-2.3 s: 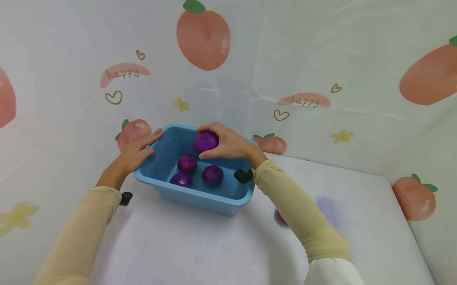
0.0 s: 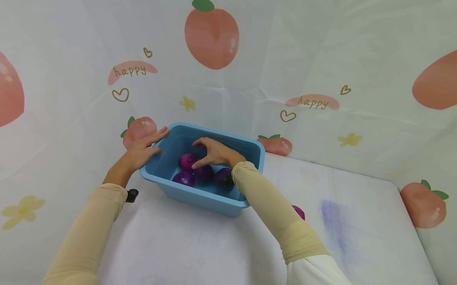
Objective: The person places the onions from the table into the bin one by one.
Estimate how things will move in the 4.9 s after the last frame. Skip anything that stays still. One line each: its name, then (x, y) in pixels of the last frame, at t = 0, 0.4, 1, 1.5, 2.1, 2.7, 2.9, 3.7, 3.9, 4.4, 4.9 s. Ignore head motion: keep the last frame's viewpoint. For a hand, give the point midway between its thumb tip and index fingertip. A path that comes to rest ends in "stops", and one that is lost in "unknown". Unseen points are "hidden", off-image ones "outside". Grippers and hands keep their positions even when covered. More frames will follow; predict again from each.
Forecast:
magenta-purple onion: (298, 214) (298, 214) (298, 214) (298, 214) (298, 214) (294, 220) (293, 220) (296, 204) (296, 195) (296, 168) (254, 148)
right hand: (190, 156) (189, 147) (230, 135) (284, 170) (289, 205) (282, 217) (282, 218) (286, 202) (287, 191) (284, 161) (242, 144)

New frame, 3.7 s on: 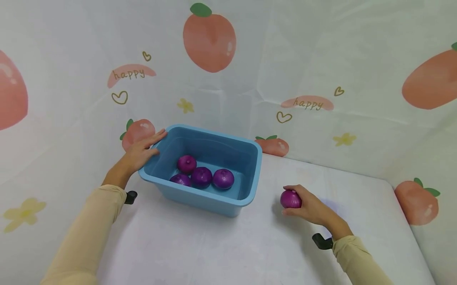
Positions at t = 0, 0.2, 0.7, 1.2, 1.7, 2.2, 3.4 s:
magenta-purple onion: (291, 199) (291, 190) (289, 161) (249, 144) (215, 144) (193, 150) (196, 173)
right hand: (283, 201) (284, 190) (281, 161) (239, 144) (206, 142) (187, 148) (190, 177)

